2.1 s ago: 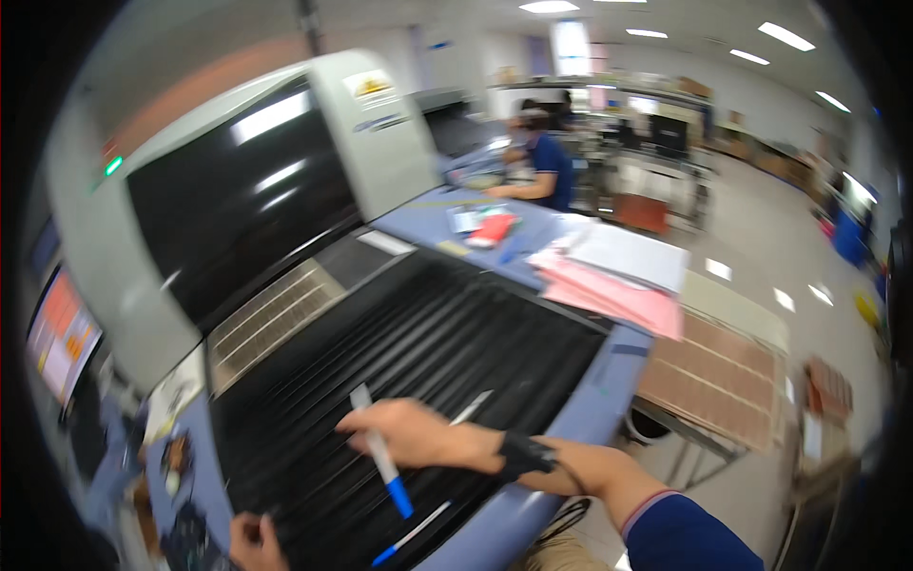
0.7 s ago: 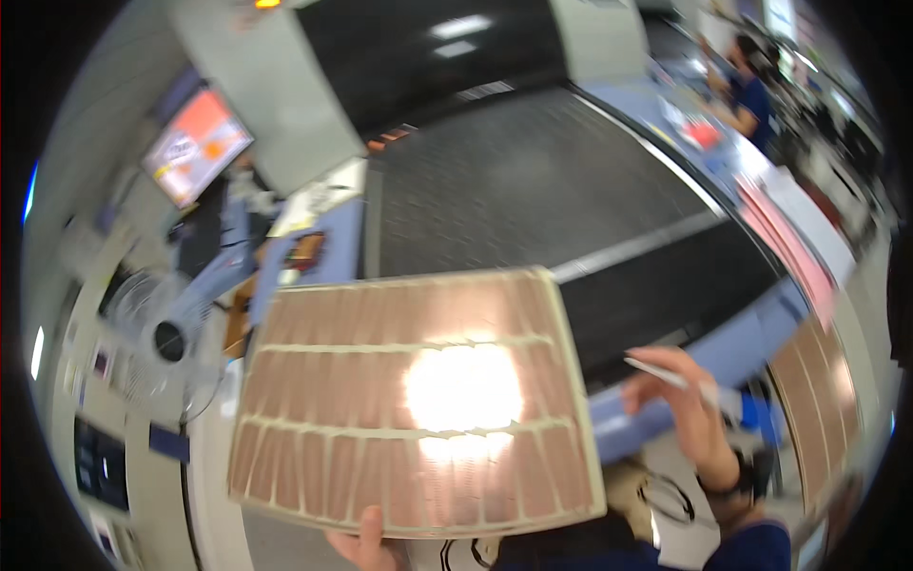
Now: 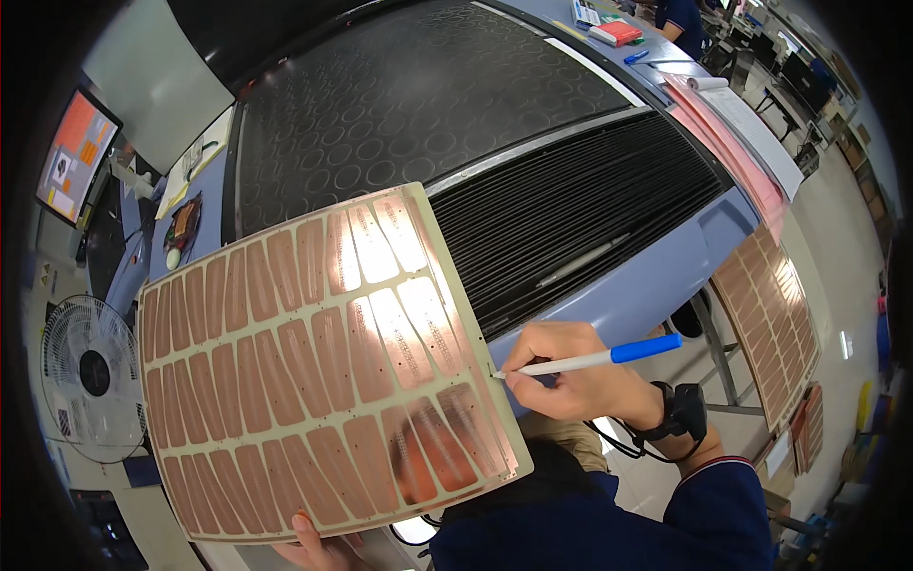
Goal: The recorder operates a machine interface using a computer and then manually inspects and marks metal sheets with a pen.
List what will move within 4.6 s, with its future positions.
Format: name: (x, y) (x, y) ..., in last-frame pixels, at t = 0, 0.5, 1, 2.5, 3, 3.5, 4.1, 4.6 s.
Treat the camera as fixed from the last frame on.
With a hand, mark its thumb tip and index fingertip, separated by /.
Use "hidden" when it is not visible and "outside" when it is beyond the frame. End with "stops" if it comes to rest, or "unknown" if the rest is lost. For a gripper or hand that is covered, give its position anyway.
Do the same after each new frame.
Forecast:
white pen with blue cap: (588, 360) (604, 307) (644, 271) (845, 470) (841, 429) (647, 377) (513, 140) (389, 209)
copper patterned sheet: (314, 371) (214, 447) outside hidden hidden hidden outside outside
copper patterned sheet: (765, 321) (765, 321) hidden hidden hidden (688, 35) (387, 130) (338, 136)
left hand: (286, 517)/(256, 497) outside/(257, 570) outside unknown
right hand: (508, 378)/(516, 372) (552, 319)/(555, 309) (600, 270)/(592, 269) unknown

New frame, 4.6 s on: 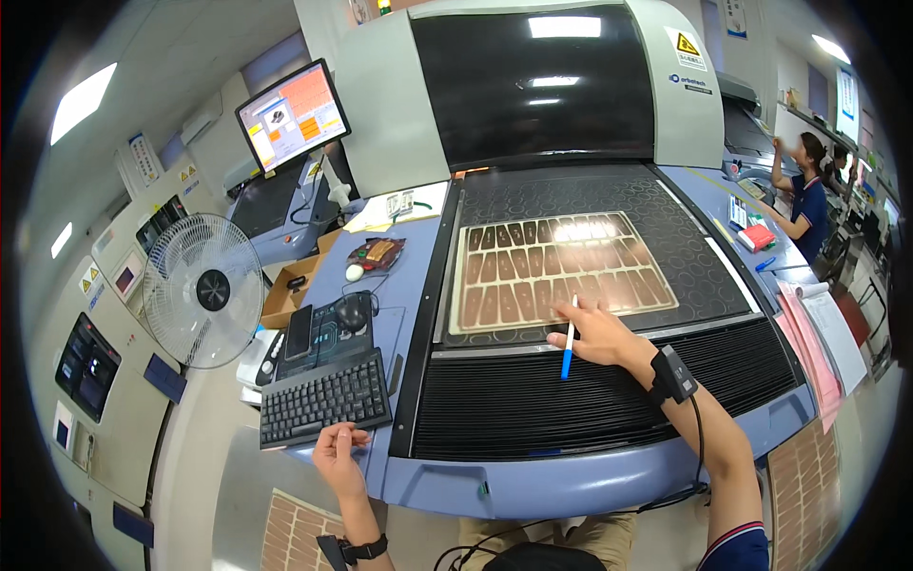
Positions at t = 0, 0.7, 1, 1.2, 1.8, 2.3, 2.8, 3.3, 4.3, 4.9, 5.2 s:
white pen with blue cap: (569, 340) (571, 376) (567, 374) (581, 366) (556, 374) (537, 394) (547, 402) (597, 405) (602, 412) (614, 408) (611, 409)
left hand: (339, 428)/(349, 426) (312, 437)/(298, 426) (368, 400)/(361, 388) (487, 362)/(481, 346) (507, 372)/(499, 334) (540, 386)/(510, 334) (538, 394)/(532, 352) (568, 410)/(575, 402) (575, 425)/(579, 419) (568, 392)/(573, 390) (575, 402)/(580, 411)
right hand: (552, 343)/(560, 314) (551, 384)/(557, 348) (551, 379)/(554, 342) (562, 357)/(565, 321) (542, 364)/(537, 347) (529, 374)/(532, 385) (535, 369)/(535, 380) (570, 368)/(562, 373) (570, 374)/(564, 387) (589, 384)/(588, 366) (586, 383)/(583, 373)

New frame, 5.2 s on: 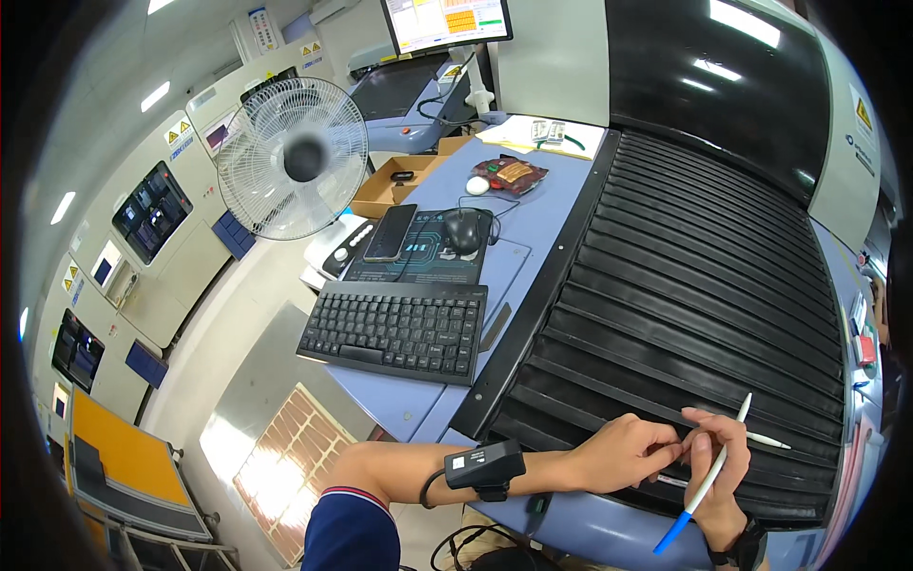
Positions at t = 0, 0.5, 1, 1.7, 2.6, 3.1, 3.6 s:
white pen with blue cap: (709, 477) (702, 486) (696, 484) (677, 482) (678, 474) stops
left hand: (678, 450)/(673, 457) (669, 469)/(666, 471) (661, 473)/(649, 475) (632, 462)/(634, 463) (637, 461)/(632, 461) (647, 467)/(647, 461) (644, 474)/(644, 465)
right hand: (702, 436)/(704, 422) (691, 443)/(691, 437) (675, 448)/(677, 441) (654, 458)/(659, 443) (653, 453)/(660, 441) stops

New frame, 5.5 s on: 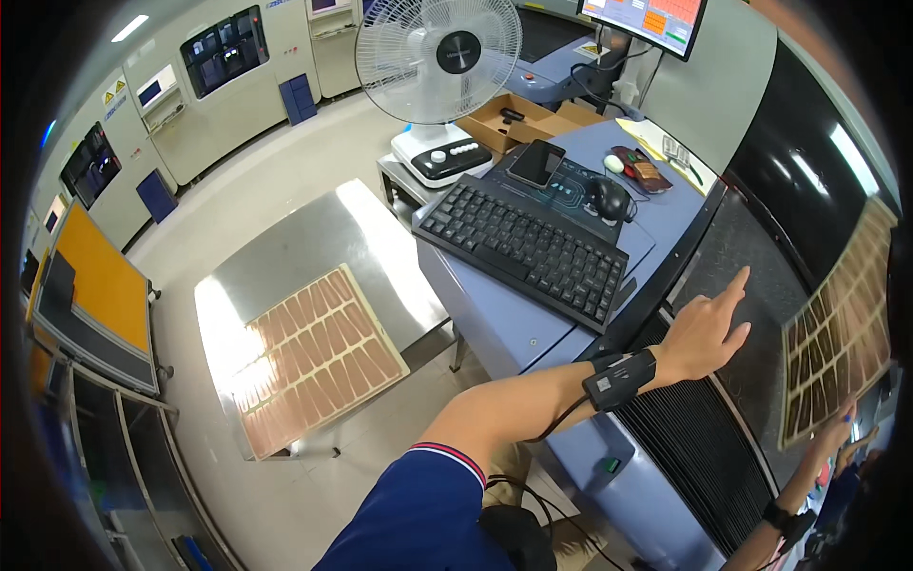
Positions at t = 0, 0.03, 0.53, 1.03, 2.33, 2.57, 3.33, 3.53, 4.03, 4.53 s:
white pen with blue cap: (850, 420) (851, 414) (796, 410) (743, 435) (726, 437) (746, 403) (725, 424) (704, 415) (702, 412) (710, 420)
copper patterned sheet: (837, 331) (834, 335) (771, 347) (761, 341) (772, 378) (800, 378) (800, 378) hidden hidden hidden
left hand: (740, 327)/(736, 264) (738, 331)/(733, 265) (725, 323)/(733, 280) (690, 355)/(686, 309) (563, 322)/(562, 298) (670, 518)/(682, 452) (691, 566)/(701, 474) (693, 555)/(703, 459) (684, 553)/(695, 465) (685, 554)/(681, 478)
right hand: (842, 401)/(841, 391) (849, 397)/(846, 387) (774, 388)/(763, 386) (745, 420)/(756, 405) (726, 426)/(741, 411) (762, 385)/(766, 365) (750, 396)/(757, 372) (725, 393)/(733, 368) (727, 387)/(732, 371) (733, 395)/(738, 376)

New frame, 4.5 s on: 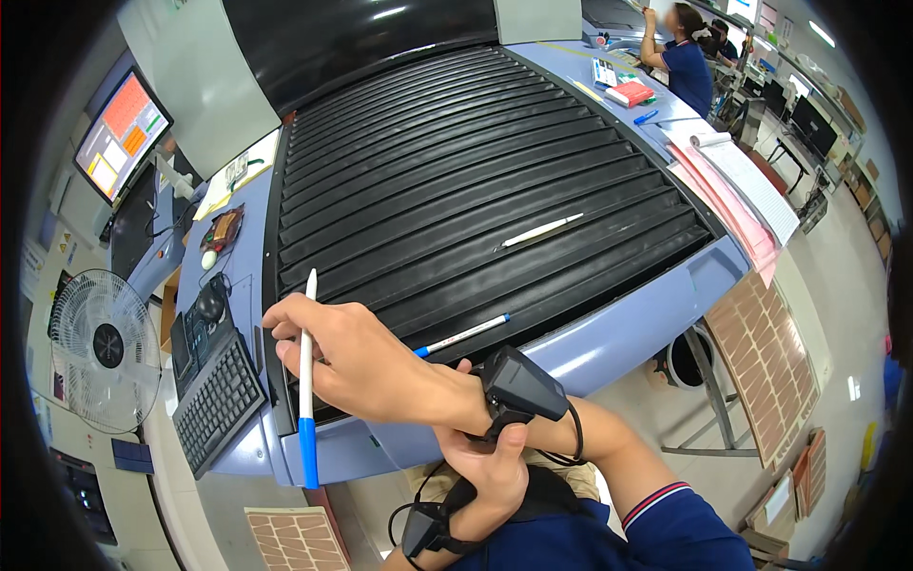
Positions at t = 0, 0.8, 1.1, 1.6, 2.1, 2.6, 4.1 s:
white pen with blue cap: (307, 381) (314, 365) (329, 362) (412, 475) (397, 492) (389, 493) (408, 483)
left hand: (509, 428)/(435, 372) (493, 423)/(431, 364) (526, 422)/(479, 359) (206, 301)/(195, 267) (354, 268)/(348, 238) (271, 275)/(293, 251) (402, 322)/(405, 295)
right hand: (285, 350)/(278, 328) (301, 323)/(297, 299) (312, 319)/(309, 298) (364, 503)/(343, 401) (339, 523)/(329, 431) (340, 518)/(332, 433) (345, 511)/(323, 428)

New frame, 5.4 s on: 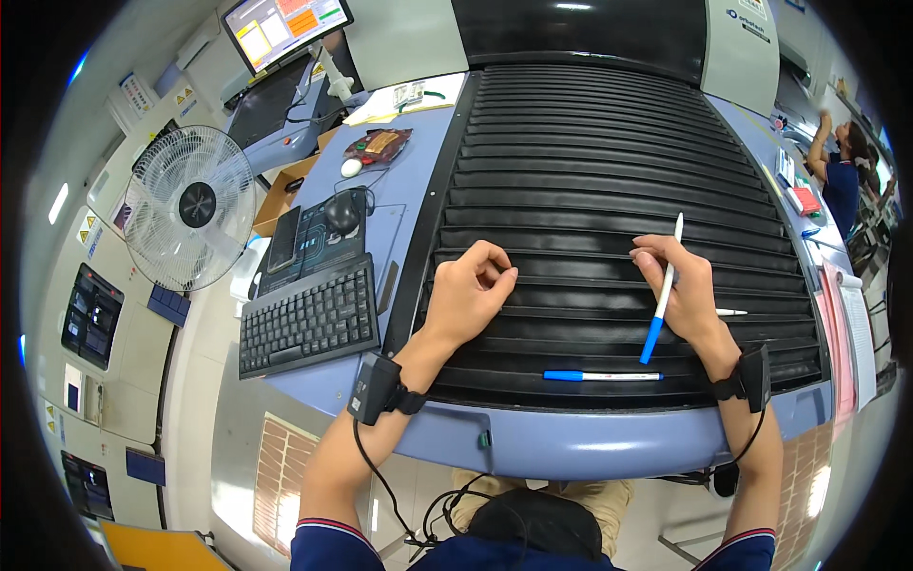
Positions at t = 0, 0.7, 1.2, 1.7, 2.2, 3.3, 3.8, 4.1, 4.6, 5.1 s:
white pen with blue cap: (663, 293) (681, 280) (682, 266) (660, 269) (667, 430) (687, 440) (686, 443) (721, 430) (748, 419) (751, 421)
copper patterned sheet: hidden (582, 54) (582, 54) (590, 184) (492, 281) (458, 322) (460, 322) (460, 317) (163, 424) (302, 501)
left hand: (512, 273)/(502, 269) (531, 278)/(524, 274) (488, 245)/(463, 218) (459, 225)/(447, 222) (439, 379)/(413, 339) (357, 425)/(324, 378) (355, 427)/(321, 380) (353, 429)/(325, 383) (238, 532)/(235, 519) (330, 544)/(332, 537)
right hand: (637, 259)/(639, 242) (679, 263)/(675, 239) (679, 249)/(677, 228) (645, 271)/(651, 242) (624, 437)/(657, 367) (651, 411)/(653, 409) (648, 415)/(652, 414) (676, 407)/(674, 407) (725, 398)/(719, 391) (725, 399)/(718, 393)

